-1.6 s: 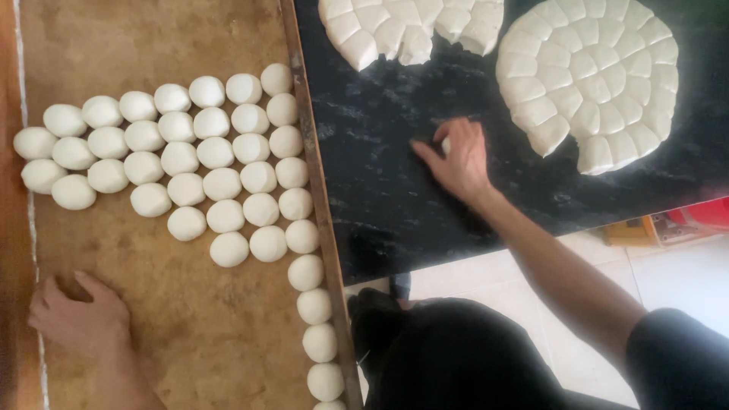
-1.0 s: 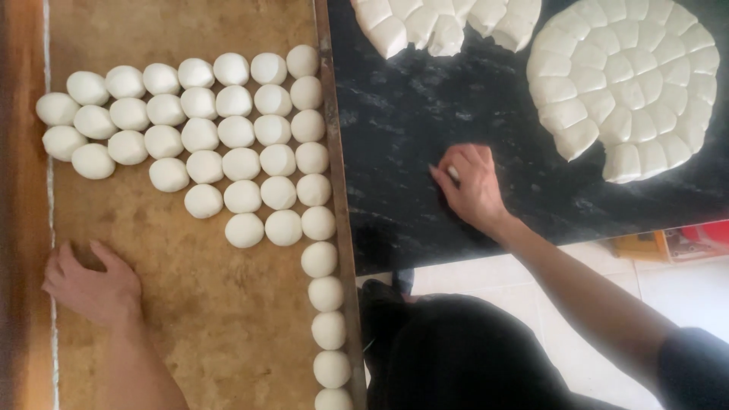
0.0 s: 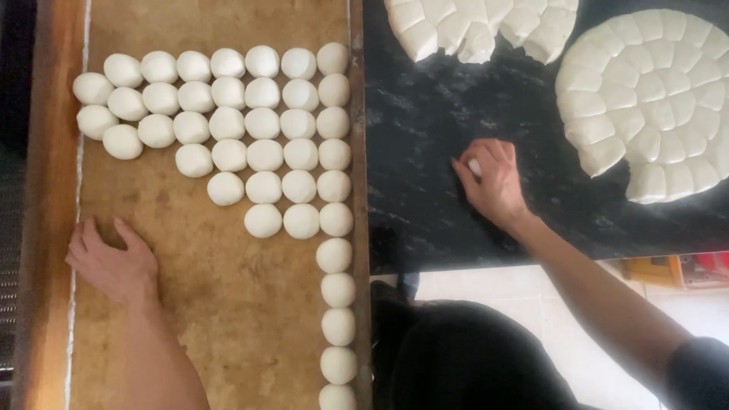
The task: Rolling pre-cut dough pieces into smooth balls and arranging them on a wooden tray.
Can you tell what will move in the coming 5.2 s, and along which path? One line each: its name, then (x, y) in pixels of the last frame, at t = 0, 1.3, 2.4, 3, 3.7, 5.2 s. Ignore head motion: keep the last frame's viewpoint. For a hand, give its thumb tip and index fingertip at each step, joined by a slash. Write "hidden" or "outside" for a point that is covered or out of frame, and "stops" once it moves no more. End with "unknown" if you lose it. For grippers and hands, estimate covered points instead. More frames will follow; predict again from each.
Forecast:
white dough ball: (475, 166) (334, 208) (300, 246) stops
white dough ball: (476, 46) (476, 46) (492, 145) (495, 139) (457, 135) (324, 260)
left hand: (118, 221)/(92, 219) (97, 219)/(61, 216) (112, 212)/(84, 211) (118, 211)/(87, 208) (117, 218)/(84, 212) (100, 217)/(65, 220)
right hand: (459, 166)/(464, 164) (310, 231)/(291, 219) (478, 148)/(483, 138) (478, 130)/(491, 122) (428, 134)/(445, 136) (334, 287)/(298, 263)

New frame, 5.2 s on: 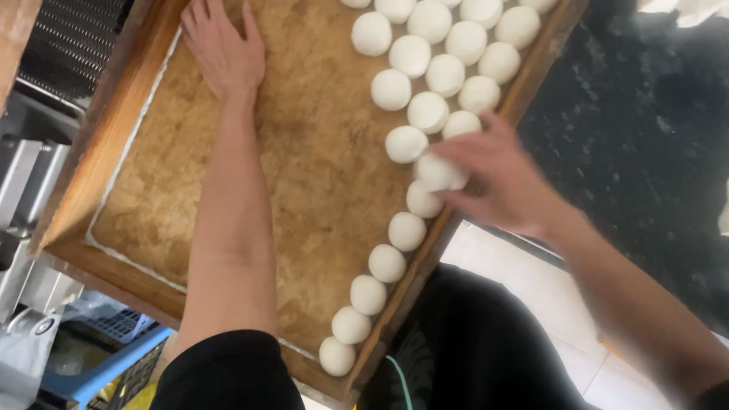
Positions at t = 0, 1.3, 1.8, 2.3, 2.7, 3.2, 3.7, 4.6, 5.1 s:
white dough ball: (440, 170) (401, 179) stops
white dough ball: hidden outside (710, 179) (703, 191) (666, 198) (678, 191) (701, 176) (403, 205) (388, 212)
left hand: (247, 6)/outside (271, 21)/(251, 0) (272, 26)/outside (273, 25)/(254, 2) (277, 24)/(258, 2) (276, 26)/(258, 4) (272, 31)/(252, 4) (248, 23)/(219, 16) (280, 4)/outside
right hand: (441, 199)/(425, 156) outside (695, 165)/(709, 166) (688, 177)/(710, 180) (655, 183)/(666, 186) (667, 173)/(679, 178) (695, 160)/(707, 163) (407, 231)/(390, 197) (637, 169)/(642, 166)

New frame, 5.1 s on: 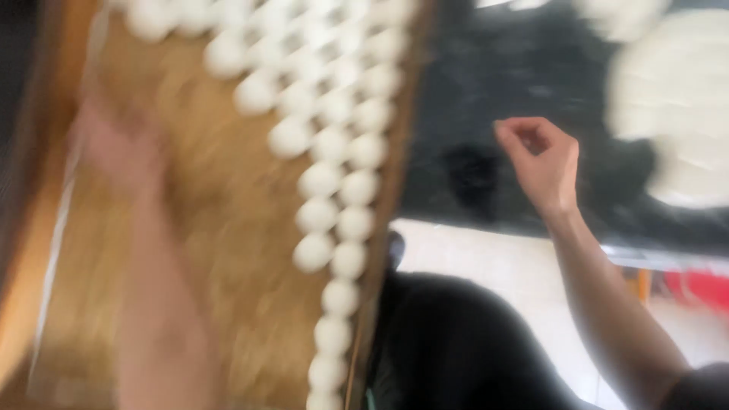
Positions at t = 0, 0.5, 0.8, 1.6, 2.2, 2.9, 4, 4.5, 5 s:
white dough ball: (630, 121) (630, 121) (640, 105) (538, 159) (550, 139) (527, 75) (279, 41) (173, 53) (173, 53)
left hand: (131, 84)/(92, 65) (117, 104)/(104, 141) (124, 101)/(103, 125) (143, 100)/(96, 80) (142, 104)/(96, 85) (134, 104)/(87, 80) (125, 108)/(60, 85) (118, 106)/(55, 82) (122, 105)/(68, 80)
right hand: (501, 134)/(505, 130) (617, 84)/(624, 95) (621, 107)/(633, 108) (517, 155)/(525, 152) (530, 131)/(536, 126) (503, 71)/(518, 75) (281, 68)/(257, 13) (209, 9)/outside outside

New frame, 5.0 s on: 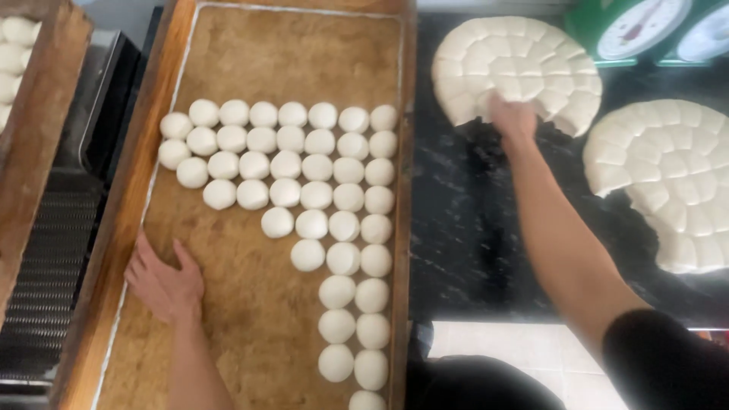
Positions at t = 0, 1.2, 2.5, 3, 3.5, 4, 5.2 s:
white dough ball: (501, 112) (526, 219) (496, 194) (507, 181) (308, 159) (161, 181) (160, 189)
left hand: (178, 244)/(141, 231) (182, 245)/(145, 235) (183, 249)/(148, 237) (173, 256)/(132, 246) (175, 256)/(133, 245) (175, 250)/(129, 239) (174, 254)/(137, 242)
right hand: (490, 97)/(501, 113) (513, 211)/(522, 205) (483, 192)/(490, 189) (491, 184)/(505, 170) (300, 192)/(283, 154) (159, 183)/(131, 164) (502, 206)/(531, 164)

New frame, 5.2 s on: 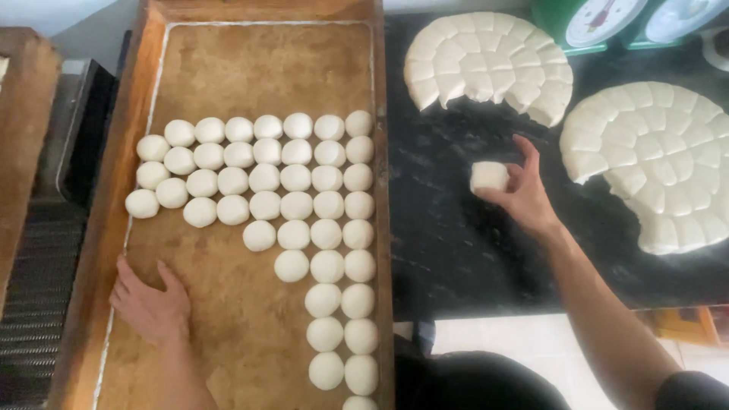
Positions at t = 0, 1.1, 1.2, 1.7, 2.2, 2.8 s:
white dough ball: (489, 178) (478, 222) (497, 199) (497, 180) (502, 167) (415, 161)
right hand: (484, 188)/(509, 143) (465, 218)/(470, 212) (483, 196)/(488, 189) (481, 176)/(488, 172) (487, 164)/(493, 160) (415, 181)/(415, 148)

